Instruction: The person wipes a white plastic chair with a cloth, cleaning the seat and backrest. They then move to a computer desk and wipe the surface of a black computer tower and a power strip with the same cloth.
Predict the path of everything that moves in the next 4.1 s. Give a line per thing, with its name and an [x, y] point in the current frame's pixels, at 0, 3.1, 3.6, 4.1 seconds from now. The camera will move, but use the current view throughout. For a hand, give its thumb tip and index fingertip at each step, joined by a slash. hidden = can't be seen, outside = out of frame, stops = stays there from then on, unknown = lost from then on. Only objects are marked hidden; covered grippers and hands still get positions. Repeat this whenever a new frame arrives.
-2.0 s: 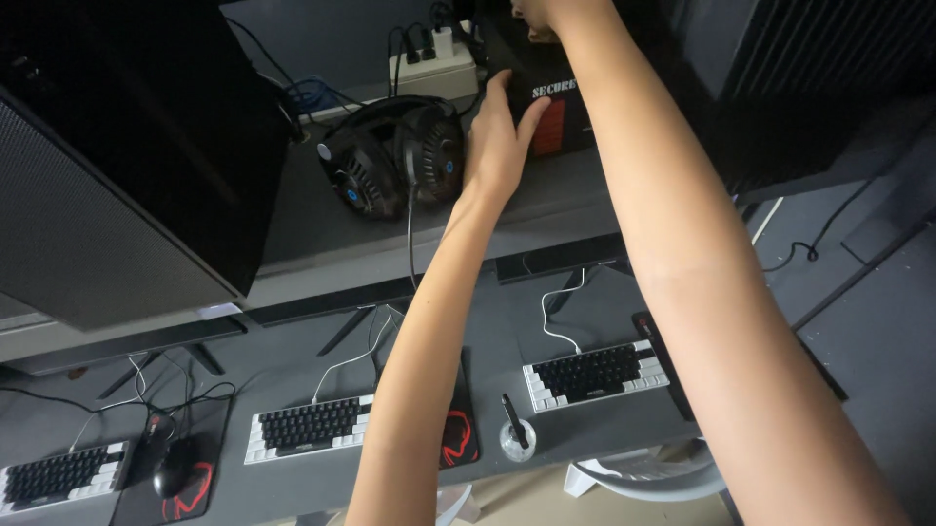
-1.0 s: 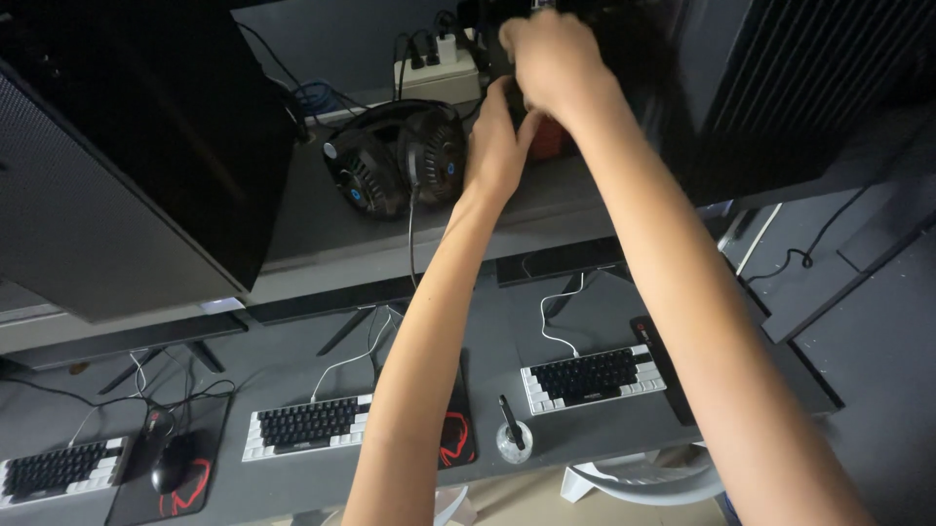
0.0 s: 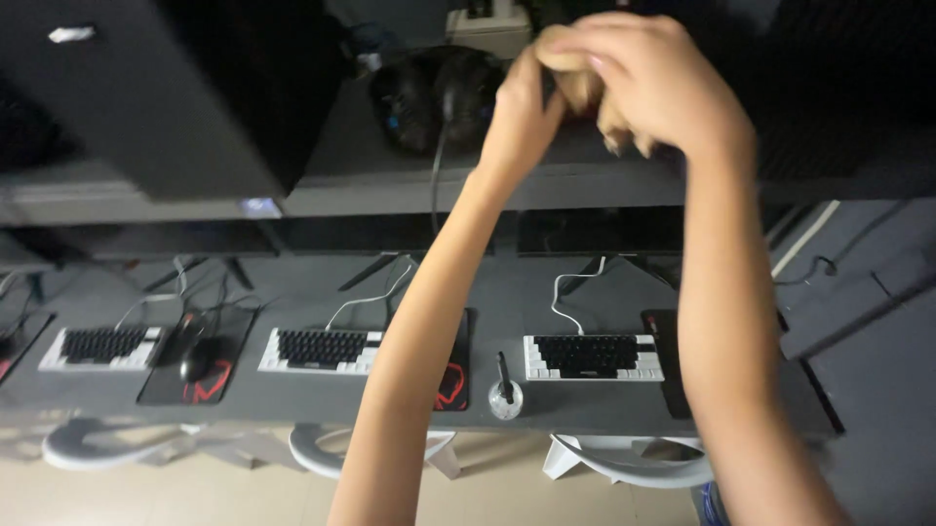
tan cleaning cloth: [588, 88] hidden outside hidden
left hand: [563, 86]/[549, 45] [76, 151]/outside outside outside

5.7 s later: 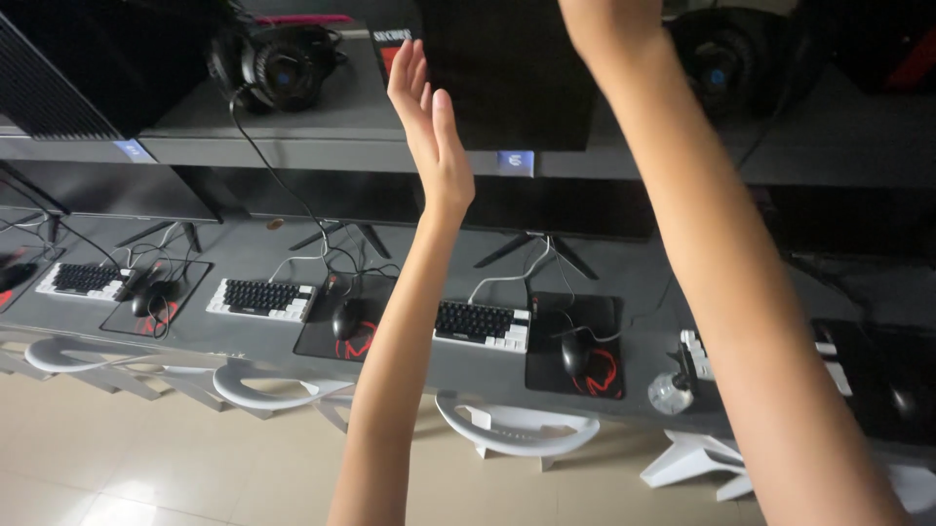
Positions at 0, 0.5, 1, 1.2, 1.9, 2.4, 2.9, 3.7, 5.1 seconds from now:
tan cleaning cloth: hidden [469, 20] outside [390, 5] outside outside [411, 24] outside [206, 48]
left hand: [440, 95]/[405, 49] [357, 59]/[352, 27] [384, 44]/outside [396, 48]/outside [383, 54]/outside [388, 59]/[346, 4] [393, 58]/[342, 9] [382, 51]/[343, 4] [288, 85]/[261, 30]

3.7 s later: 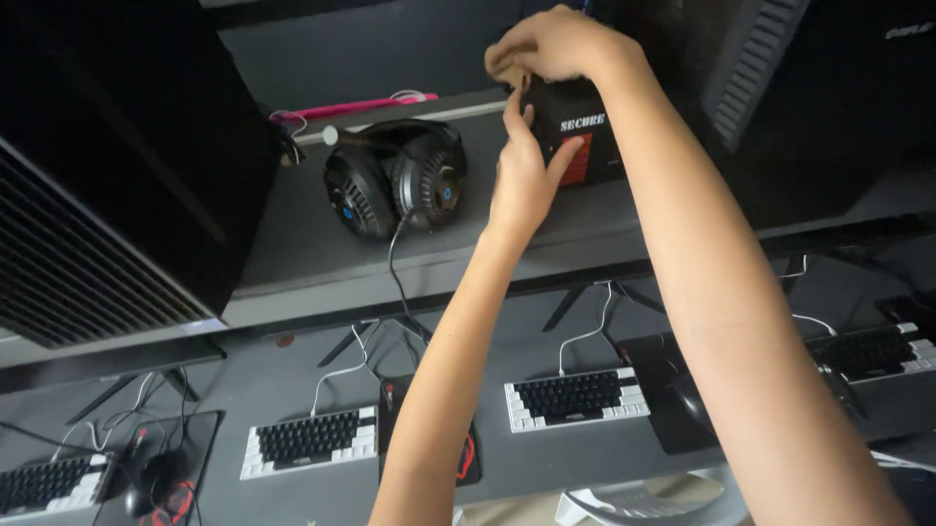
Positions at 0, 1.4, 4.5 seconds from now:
tan cleaning cloth: [512, 72] [555, 199] [432, 55]
left hand: [577, 139]/[513, 90] [562, 214]/[526, 149] [452, 183]/[384, 128]
right hand: [509, 62]/[488, 54] [568, 203]/[538, 165] [465, 52]/[450, 46]

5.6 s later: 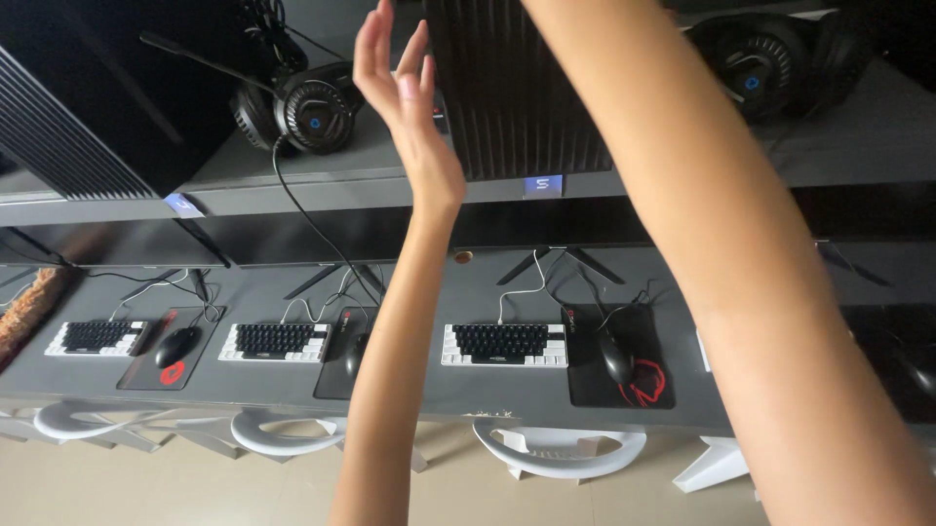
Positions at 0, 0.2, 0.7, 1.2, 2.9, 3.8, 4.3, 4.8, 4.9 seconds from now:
tan cleaning cloth: hidden hidden hidden [575, 43] [580, 38] [416, 114] [563, 37] [619, 19] [620, 17]
left hand: [408, 85]/[373, 31] [398, 131]/[371, 80] [480, 136]/[437, 86] [487, 125]/[436, 71] [434, 170]/[396, 133] [388, 115]/[383, 86] [564, 94]/[530, 31] [613, 117]/[591, 49] [620, 120]/[599, 53]
right hand: [444, 65]/[408, 32] [445, 107]/[404, 79] unknown

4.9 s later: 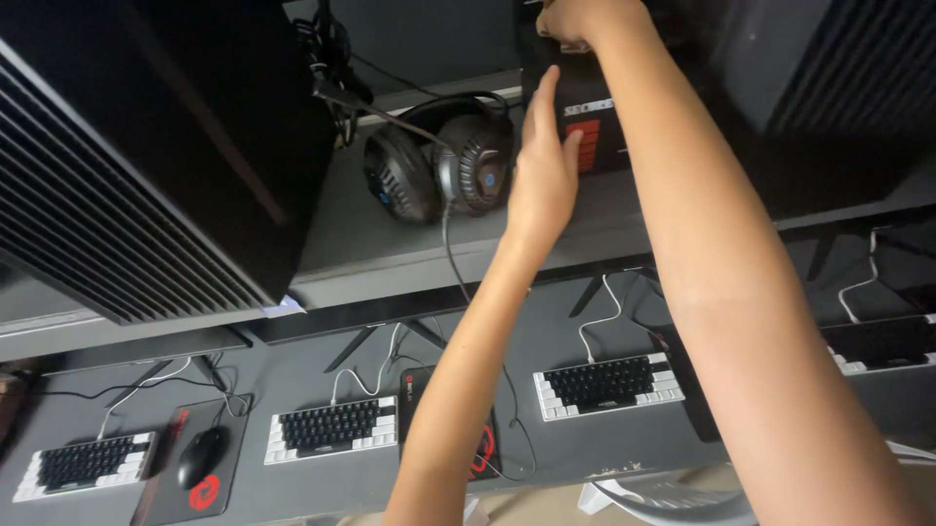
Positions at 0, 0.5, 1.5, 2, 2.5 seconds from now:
tan cleaning cloth: [553, 31] [521, 50] hidden hidden hidden
left hand: [577, 130]/[549, 68] [587, 135]/[556, 75] [579, 129]/[540, 88] [577, 123]/[541, 83] [559, 111]/[526, 76]
right hand: [549, 24]/[558, 36] [525, 52]/[541, 66] unknown

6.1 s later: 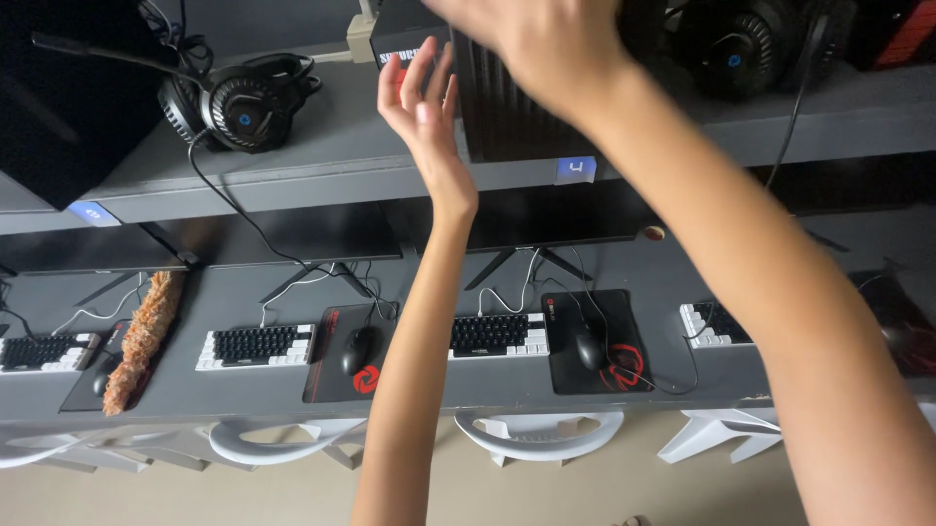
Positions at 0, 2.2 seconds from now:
left hand: [430, 102]/[395, 56] [421, 96]/[440, 49]

